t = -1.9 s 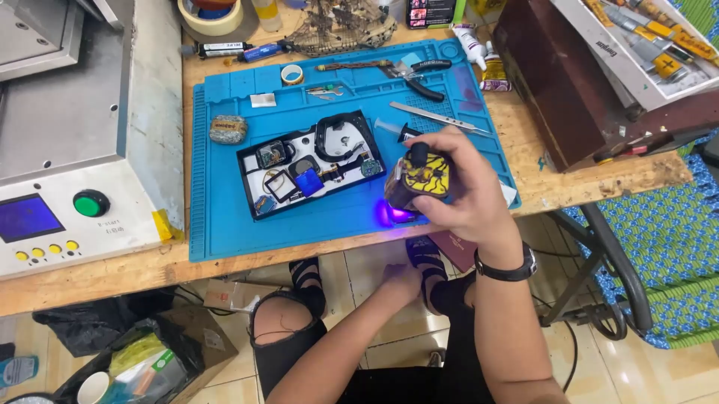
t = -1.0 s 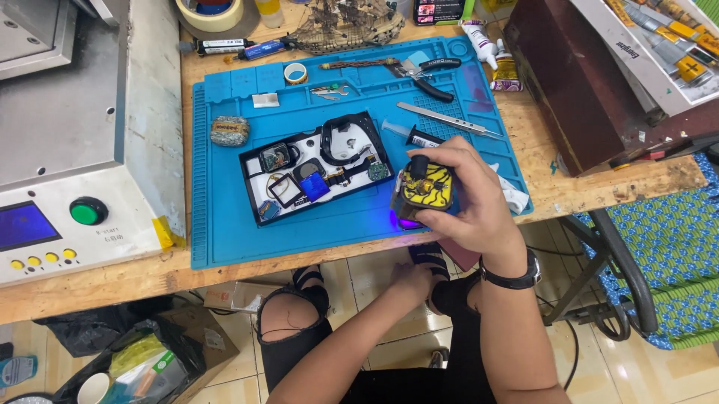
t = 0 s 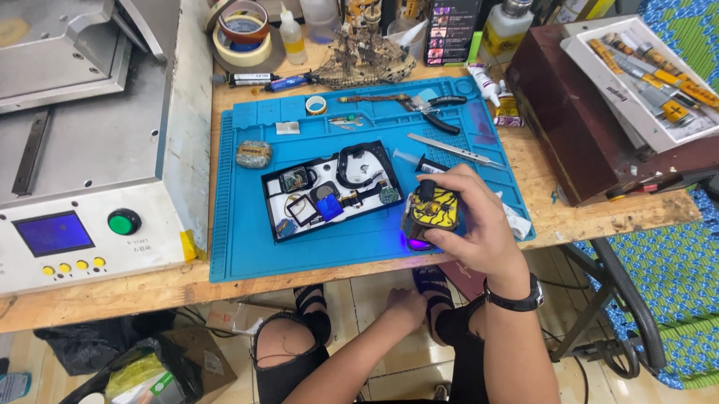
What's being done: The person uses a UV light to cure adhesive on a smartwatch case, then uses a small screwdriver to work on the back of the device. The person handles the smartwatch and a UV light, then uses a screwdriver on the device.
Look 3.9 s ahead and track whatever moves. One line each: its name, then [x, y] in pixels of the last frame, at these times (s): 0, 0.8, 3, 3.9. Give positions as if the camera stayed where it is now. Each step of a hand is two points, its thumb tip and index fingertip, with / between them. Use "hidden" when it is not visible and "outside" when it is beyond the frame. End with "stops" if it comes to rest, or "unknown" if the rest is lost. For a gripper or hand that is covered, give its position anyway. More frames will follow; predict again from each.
left hand: [419, 314]/[422, 302] [427, 315]/[426, 312] [441, 369]/[462, 363] [424, 391]/[447, 384]
right hand: [423, 233]/[427, 177] [428, 230]/[429, 179] [426, 244]/[422, 192] [430, 239]/[427, 187]

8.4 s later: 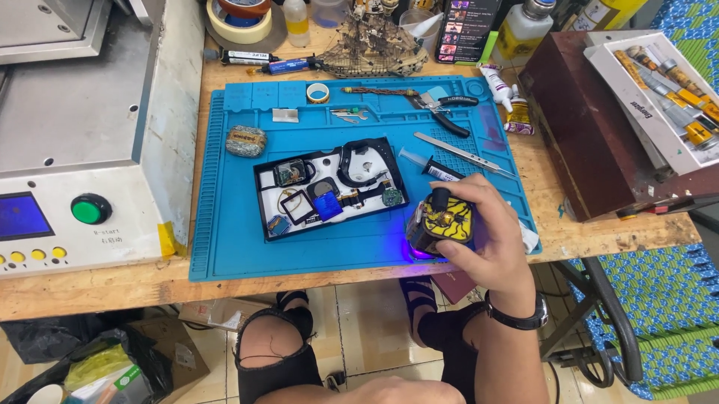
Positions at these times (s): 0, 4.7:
right hand: [439, 242]/[444, 189] [427, 252]/[435, 192]

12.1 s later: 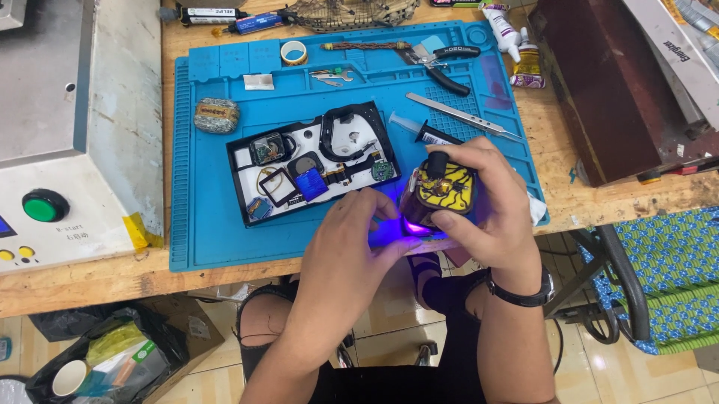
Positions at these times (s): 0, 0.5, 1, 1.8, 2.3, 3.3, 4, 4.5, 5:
yellow and black UV lamp: [438, 191] [434, 196] [436, 194] [439, 191] [490, 180] [569, 137] [567, 149] [570, 162] [570, 162]
black adhesive syringe: [429, 134] [429, 134] [429, 134] [429, 134] [429, 134] [429, 134] [429, 134] [431, 137] [492, 85]
dark smartwatch case with brass screw: [417, 228] [417, 228] [417, 228] [417, 228] [417, 228] [417, 228] [417, 228] [395, 197] [394, 184]
left hand: [417, 243]/[390, 223] [414, 242]/[390, 224] [414, 245]/[388, 227] [418, 245]/[391, 227] [415, 249]/[392, 227] [422, 241]/[407, 189] [401, 247]/[399, 191] [413, 224]/[409, 215] [404, 224]/[408, 209]
right hand: [435, 214]/[441, 153] [432, 217]/[439, 160] [434, 213]/[438, 155] [445, 212]/[470, 115] [527, 197]/[567, 104] [560, 143]/[617, 105] [530, 150]/[585, 117] [435, 155]/[440, 127] [489, 123]/[523, 74]

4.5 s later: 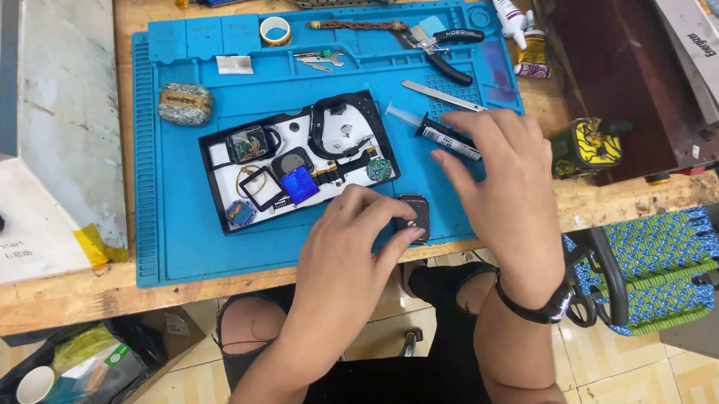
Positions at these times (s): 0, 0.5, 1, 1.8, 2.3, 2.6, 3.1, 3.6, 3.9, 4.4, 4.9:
black adhesive syringe: [440, 135] [521, 75] [537, 155] [458, 156] [438, 170] [429, 177] [405, 180] [394, 174] [393, 175] [388, 176] [384, 174]
dark smartwatch case with brass screw: [412, 218] [410, 201] [401, 174] [386, 159] [390, 179] [385, 183] [384, 187] stops
left hand: [416, 232]/[410, 221] [407, 233]/[410, 214] [389, 251]/[394, 229] [386, 227]/[389, 217] [392, 239]/[395, 228] stops
right hand: [439, 153]/[447, 121] [506, 119]/[553, 64] [594, 164]/[594, 137] [535, 164]/[532, 160] [508, 161]/[526, 182] [500, 165]/[519, 195] [495, 149]/[497, 178] [480, 143]/[482, 171] [478, 145]/[480, 175] [477, 147]/[476, 175] [471, 147]/[474, 176]

